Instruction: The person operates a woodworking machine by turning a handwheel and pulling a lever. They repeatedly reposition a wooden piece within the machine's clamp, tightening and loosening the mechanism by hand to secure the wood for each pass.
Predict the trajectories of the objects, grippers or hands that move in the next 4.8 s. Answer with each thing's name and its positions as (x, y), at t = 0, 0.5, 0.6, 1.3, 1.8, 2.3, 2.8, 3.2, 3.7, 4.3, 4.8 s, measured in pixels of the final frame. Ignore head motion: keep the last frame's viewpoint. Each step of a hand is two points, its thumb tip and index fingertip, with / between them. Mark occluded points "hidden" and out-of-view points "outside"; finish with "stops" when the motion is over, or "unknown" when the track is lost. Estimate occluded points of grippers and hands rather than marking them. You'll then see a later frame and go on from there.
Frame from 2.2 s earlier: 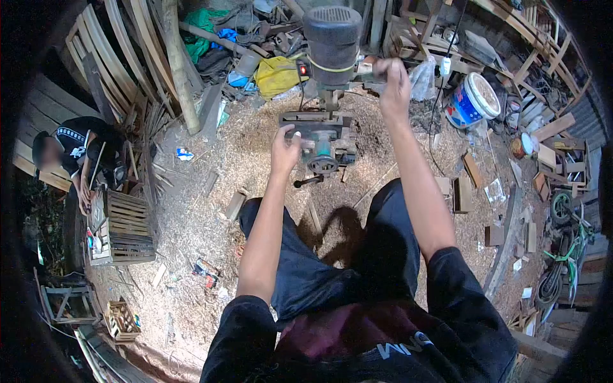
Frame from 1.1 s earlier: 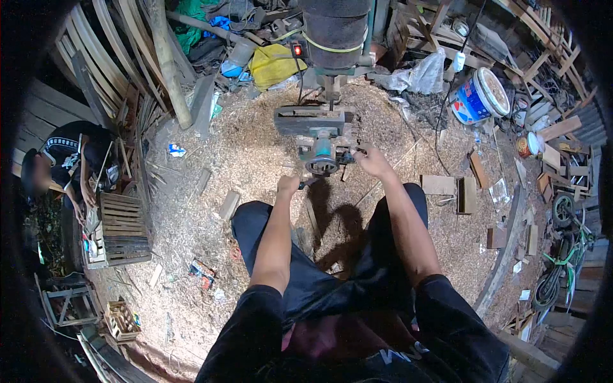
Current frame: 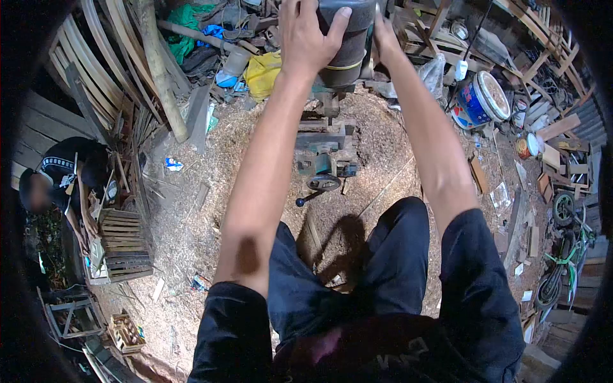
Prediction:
long green feed lever: (372, 29) (384, 19) (390, 24) (380, 90) (384, 115) (379, 130) (378, 45) (387, 42) (398, 71) (398, 144) (402, 54)
crank lever with black ball knob: (309, 197) (309, 197) (309, 197) (309, 197) (309, 197) (313, 198) (316, 198) (319, 199) (318, 197) (318, 197) (323, 199)
dark motor head with yellow band: (339, 40) (340, 30) (342, 30) (333, 52) stops
left hand: (347, 10)/outside (344, 15)/outside (346, 18)/(326, 1) (306, 153)/(301, 151) (310, 186)/(298, 176) (315, 181)/(312, 177) (315, 190)/(301, 180) (320, 199)/(314, 204) (323, 195)/(311, 187) (314, 204)/(309, 202) (322, 207)/(317, 208)
right hand: (374, 11)/(369, 22) outside outside (362, 81)/(381, 91) (393, 126)/(391, 119) (390, 144)/(393, 136) outside/(397, 8) outside (409, 17)/(401, 30) (401, 143)/(400, 158) outside/(399, 2)

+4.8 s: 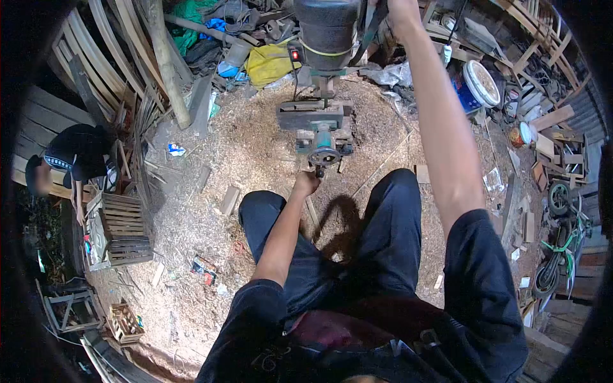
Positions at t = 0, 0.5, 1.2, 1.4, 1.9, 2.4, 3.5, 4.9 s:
long green feed lever: (374, 24) (371, 23) (371, 87) (371, 94) (374, 74) (366, 19) (371, 8) (369, 94)
crank lever with black ball knob: (320, 171) (327, 171) (331, 171) (331, 171) (331, 171) (332, 170) stops
left hand: (320, 180)/(314, 181) (327, 178)/(324, 175) (331, 170)/(319, 147) (329, 172)/(319, 148) (325, 167)/(316, 156) (335, 175)/(334, 176) (328, 169)/(326, 167) (329, 168)/(320, 147)
right hand: outside outside (382, 101)/(382, 115) (382, 113)/(382, 125) (384, 64)/(383, 84) outside outside (373, 112)/(372, 111)

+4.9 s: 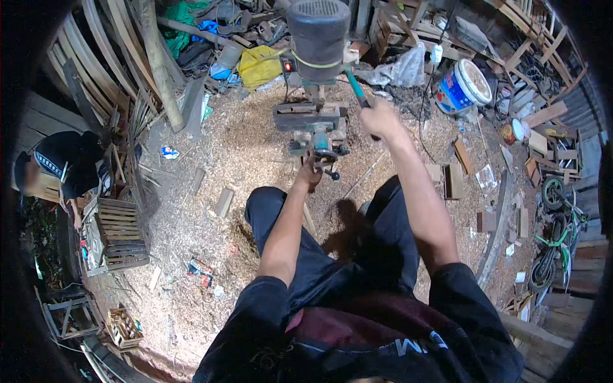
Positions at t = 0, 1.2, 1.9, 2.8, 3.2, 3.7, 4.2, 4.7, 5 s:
long green feed lever: (360, 96) (353, 22) (353, 22) (360, 14) (350, 47) (354, 64) (363, 89) (358, 74) (362, 30)
dark motor head with yellow band: (318, 38) (318, 38) (318, 38) (331, 19) (326, 31) stops
left hand: (321, 169)/(312, 148) (314, 167)/(308, 147) (306, 122)/(304, 112) (329, 19)/outside (316, 43)/(311, 27) (316, 138)/(312, 133) (317, 152)/(314, 147) (301, 143)/(300, 136) (309, 146)/(306, 141)
right hand: (364, 114)/(363, 113) (331, 171)/(336, 174) (353, 113)/(361, 112) outside (339, 37)/(344, 55) (360, 73)/(360, 75) (357, 98)/(366, 101) (353, 65)/(358, 81) outside/(368, 6)

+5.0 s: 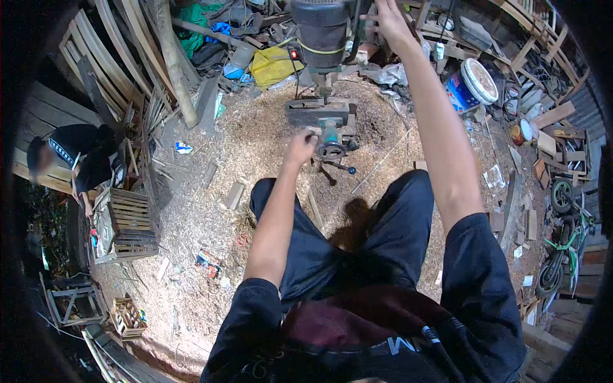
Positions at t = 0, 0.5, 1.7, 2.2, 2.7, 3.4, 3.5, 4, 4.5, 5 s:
long green feed lever: (358, 27) (354, 19) (354, 19) (354, 19) (360, 31) (371, 57) (365, 55) (358, 61) (362, 78) (356, 43)
dark motor head with yellow band: (321, 29) (321, 29) (321, 29) (327, 6) (325, 15) (321, 28) stops
left hand: (315, 137)/(312, 133) (321, 157)/(316, 148) (307, 51)/(293, 37) (325, 3)/outside unknown
right hand: outside/(363, 5) (346, 165)/(353, 166) (363, 64)/(366, 71) (366, 17)/(358, 29) unknown

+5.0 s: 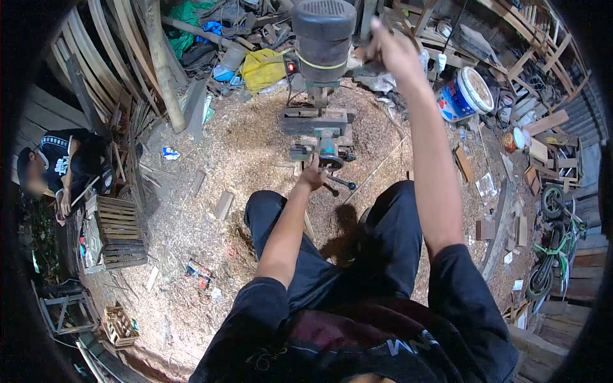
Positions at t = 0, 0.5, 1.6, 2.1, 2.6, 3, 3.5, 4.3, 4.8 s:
long green feed lever: (362, 55) (358, 28) (358, 28) (358, 28) (365, 6) (375, 44) (360, 66) (363, 92) (358, 31)
dark motor head with yellow band: (323, 39) (323, 39) (323, 39) (334, 24) (333, 14) (332, 22) (325, 35) stops
left hand: (326, 172)/(315, 153) (317, 181)/(309, 162) (314, 157)/(311, 146) (337, 9)/outside (323, 12)/(320, 1) (321, 19)/(319, 8) (307, 61)/(304, 50) (334, 175)/(320, 150) (326, 170)/(320, 157)
right hand: (373, 25)/(367, 51) (359, 148)/(363, 150) (360, 155)/(363, 159) outside outside (392, 30)/(384, 57) (351, 56)/(365, 68) (363, 104)/(364, 102) (403, 21)/(377, 26)

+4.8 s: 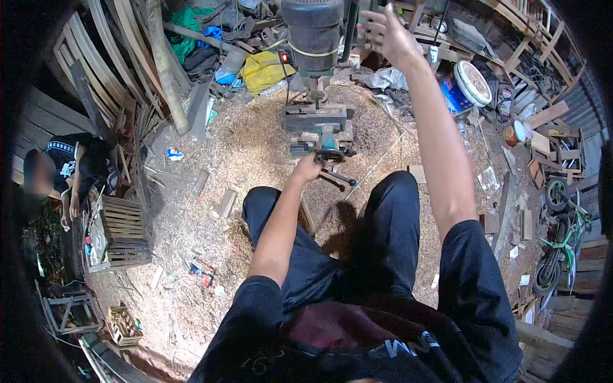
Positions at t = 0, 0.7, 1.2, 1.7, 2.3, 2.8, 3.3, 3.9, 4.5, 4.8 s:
left hand: (323, 163)/(318, 151) (306, 116)/(289, 91) (295, 91)/(287, 80) (311, 150)/(319, 151) (312, 154)/(319, 157) (311, 159)/(317, 159) (302, 147)/(306, 147) (302, 148)/(307, 150) (300, 147)/(304, 147) (282, 119)/(283, 120)
right hand: (383, 12)/(362, 19) (346, 137)/(348, 131) (336, 138)/(342, 138) (332, 145)/(337, 146) (341, 148)/(337, 149) (334, 143)/(337, 143) (346, 131)/(345, 132) (337, 137)/(345, 132) (353, 157)/(360, 156) (354, 126)/(360, 129)

